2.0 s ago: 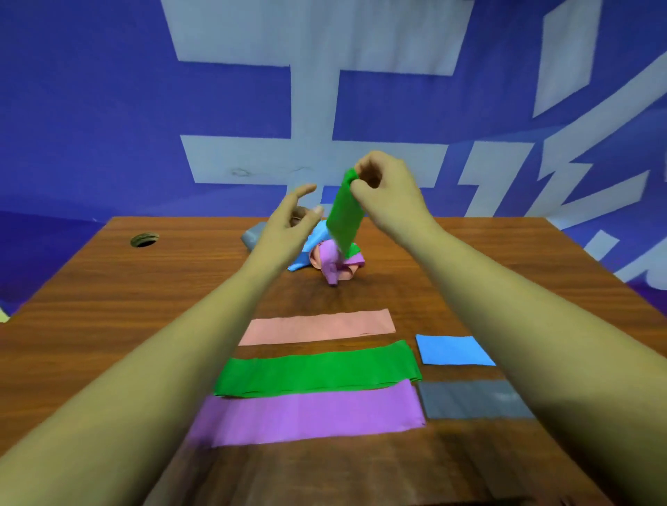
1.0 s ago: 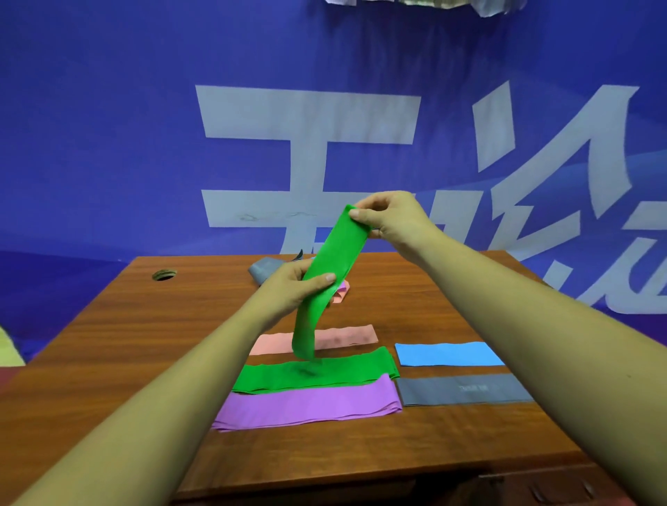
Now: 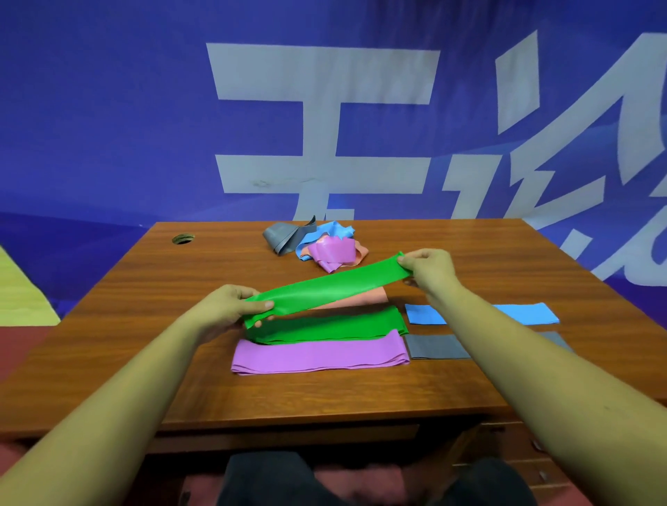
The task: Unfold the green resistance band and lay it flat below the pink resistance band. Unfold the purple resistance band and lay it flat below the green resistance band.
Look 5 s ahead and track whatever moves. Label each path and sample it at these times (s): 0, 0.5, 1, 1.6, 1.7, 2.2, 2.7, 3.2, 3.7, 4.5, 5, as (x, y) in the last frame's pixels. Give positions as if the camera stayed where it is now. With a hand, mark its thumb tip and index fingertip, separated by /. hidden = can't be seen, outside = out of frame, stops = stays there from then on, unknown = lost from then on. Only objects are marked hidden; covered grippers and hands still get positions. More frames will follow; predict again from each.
green resistance band: (327, 289) (321, 309) (323, 325) stops
purple resistance band: (332, 251) (332, 251) (332, 251) (332, 251) (332, 251) (332, 251) (332, 244) (347, 218) (349, 246) (361, 229) (365, 252)
left hand: (274, 308)/(273, 313) (254, 314)/(258, 314) (255, 322)/(250, 329) (252, 324)/(244, 313) (253, 309)/(248, 303) (307, 251)/(308, 243) (316, 251)/(321, 236) (327, 211)/(315, 214) (324, 229)/(313, 236) (347, 256)/(352, 251) (336, 196)/(329, 188)
right hand: (400, 262)/(401, 263) (394, 293)/(397, 295) (393, 309)/(395, 312) (395, 308)/(394, 305) (395, 297)/(394, 293) (351, 257)/(352, 240) (351, 251)/(353, 252) (364, 203)/(368, 203) (375, 212)/(381, 220) (371, 159)/(370, 159) (376, 185)/(373, 202)

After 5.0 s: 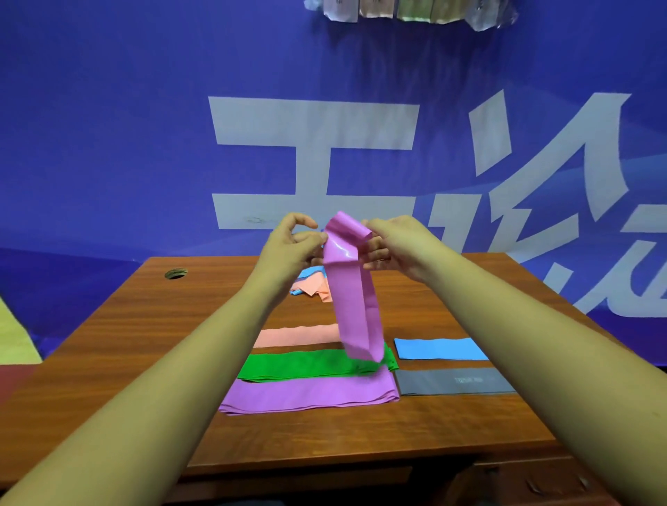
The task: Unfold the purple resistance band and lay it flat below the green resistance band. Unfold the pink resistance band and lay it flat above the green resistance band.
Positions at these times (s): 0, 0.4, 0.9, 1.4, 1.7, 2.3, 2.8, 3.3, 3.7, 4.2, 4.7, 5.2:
purple resistance band: (352, 289) (311, 278) (339, 286) (341, 276) (329, 302) (304, 377) (307, 391) stops
pink resistance band: (324, 292) (324, 292) (324, 292) (324, 292) (324, 292) (324, 292) (324, 292) (324, 292) (324, 292) (324, 292) (340, 276) (340, 239)
left hand: (324, 236)/(318, 229) (313, 225)/(308, 219) (331, 241)/(334, 248) (342, 307)/(339, 309) (312, 341)/(302, 346) (235, 376)/(237, 380) (232, 385)/(225, 379) (230, 386)/(221, 385) (258, 326)/(253, 324) (300, 286)/(302, 278) (326, 292)/(322, 286) (334, 224)/(337, 230)
right hand: (362, 226)/(360, 241) (332, 253)/(335, 240) (345, 220)/(341, 219) (373, 215)/(371, 217) (392, 243)/(390, 246) (383, 361)/(381, 367) (381, 376)/(389, 373) (381, 382)/(385, 374) (356, 322)/(362, 310) (346, 289)/(354, 281) (360, 260)/(356, 264) (350, 204)/(342, 209)

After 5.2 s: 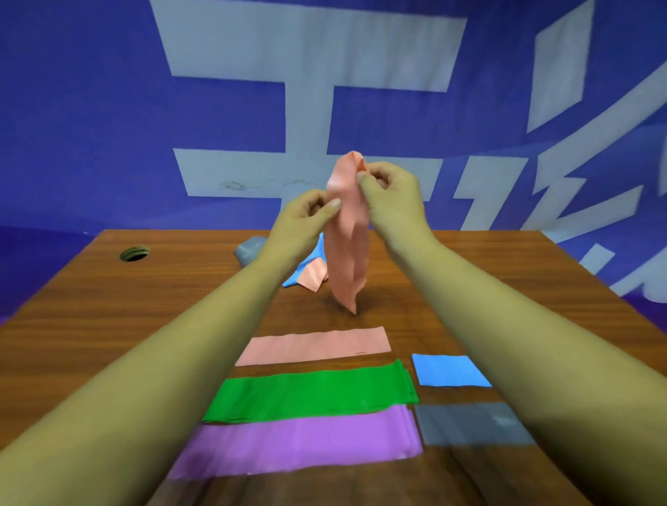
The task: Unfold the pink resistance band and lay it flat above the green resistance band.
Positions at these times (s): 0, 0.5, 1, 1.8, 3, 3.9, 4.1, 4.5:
pink resistance band: (347, 230) (331, 245) (332, 268) (314, 310) (306, 345) stops
pink resistance band: (313, 274) (313, 274) (313, 274) (313, 274) (313, 274) (314, 273) (313, 270) (307, 244)
left hand: (338, 202)/(342, 210) (354, 218)/(357, 207) (322, 330)/(329, 316) (221, 330)/(215, 325) (219, 336)/(207, 327) (300, 281)/(298, 278) (302, 274)/(300, 275) (268, 244)/(271, 242)
right hand: (363, 173)/(351, 180) (339, 154)/(344, 160) (360, 134)/(360, 140) (401, 276)/(406, 276) (390, 319)/(396, 313) (330, 271)/(330, 270) (331, 272)/(329, 273) (346, 231)/(348, 238)

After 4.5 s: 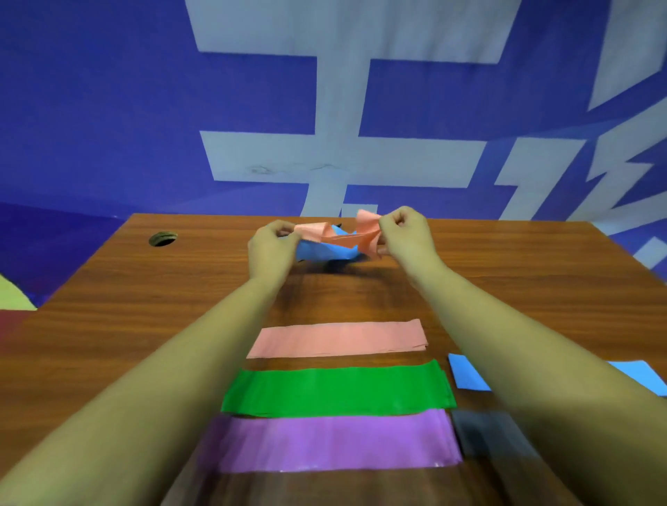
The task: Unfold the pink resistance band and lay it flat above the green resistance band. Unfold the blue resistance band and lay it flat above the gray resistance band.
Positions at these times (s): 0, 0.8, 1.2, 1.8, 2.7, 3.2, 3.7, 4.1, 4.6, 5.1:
pink resistance band: (339, 234) (369, 239) (367, 284) (356, 317) (339, 327) (331, 338) stops
blue resistance band: (325, 249) (325, 249) (325, 249) (325, 249) (325, 249) (325, 249) (325, 249) (325, 249) (325, 249) (304, 269)
left hand: (297, 232)/(300, 231) (373, 208)/(366, 219) (380, 234)/(389, 222) (325, 287)/(327, 308) (239, 321)/(248, 315) (239, 321)/(238, 324) (242, 325)/(238, 326) (247, 328)/(239, 322) (276, 296)/(277, 292) (287, 262)/(286, 264)
right hand: (381, 220)/(383, 228) (428, 151)/(416, 153) (437, 169)/(422, 210) (436, 267)/(424, 262) (436, 305)/(434, 292) (429, 320)/(425, 302) (432, 324)/(425, 311) (422, 321)/(424, 301) (308, 301)/(314, 285) (318, 259)/(314, 257)

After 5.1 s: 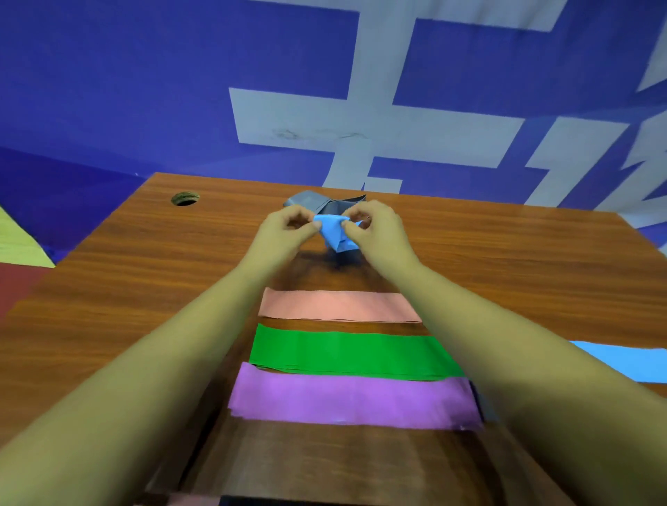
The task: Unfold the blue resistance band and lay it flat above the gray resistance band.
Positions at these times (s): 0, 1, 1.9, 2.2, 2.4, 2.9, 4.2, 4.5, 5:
blue resistance band: (337, 232) (450, 275) (476, 301) (502, 324) (518, 279) (496, 250) (529, 262) (482, 278) (573, 287)
left hand: (318, 225)/(317, 227) (417, 121)/(427, 126) (457, 118)/(464, 125) (511, 147)/(472, 160) (462, 284)/(460, 267) (362, 281)/(366, 275) (435, 185)/(458, 161) (489, 135)/(492, 106) (488, 133)/(451, 100)
right hand: (349, 224)/(345, 222) (497, 132)/(482, 129) (549, 80)/(493, 130) (503, 137)/(506, 139) (558, 91)/(550, 97) (628, 155)/(638, 152) (534, 212)/(516, 220) (549, 122)/(533, 130) (556, 124)/(547, 102)

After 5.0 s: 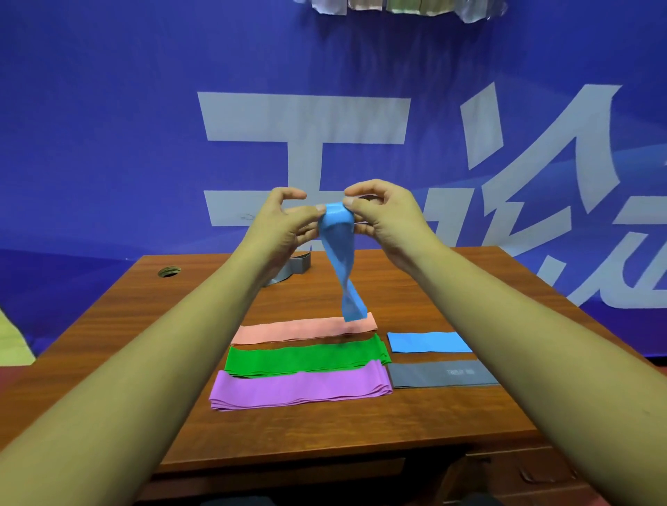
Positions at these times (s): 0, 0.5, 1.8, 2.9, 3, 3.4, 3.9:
blue resistance band: (341, 258) (340, 287) (347, 260) (357, 272) (356, 270) (384, 278) (433, 308)
left hand: (322, 208)/(309, 196) (333, 215)/(336, 210) (334, 292)/(337, 289) (299, 296)/(302, 294) (296, 293)/(299, 292) (325, 292)/(320, 291) (371, 310)/(375, 303)
right hand: (346, 202)/(345, 194) (346, 202)/(343, 201) (377, 187)/(372, 188) (419, 232)/(419, 230) (420, 235)/(419, 232) (449, 243)/(445, 240) (502, 295)/(502, 297)

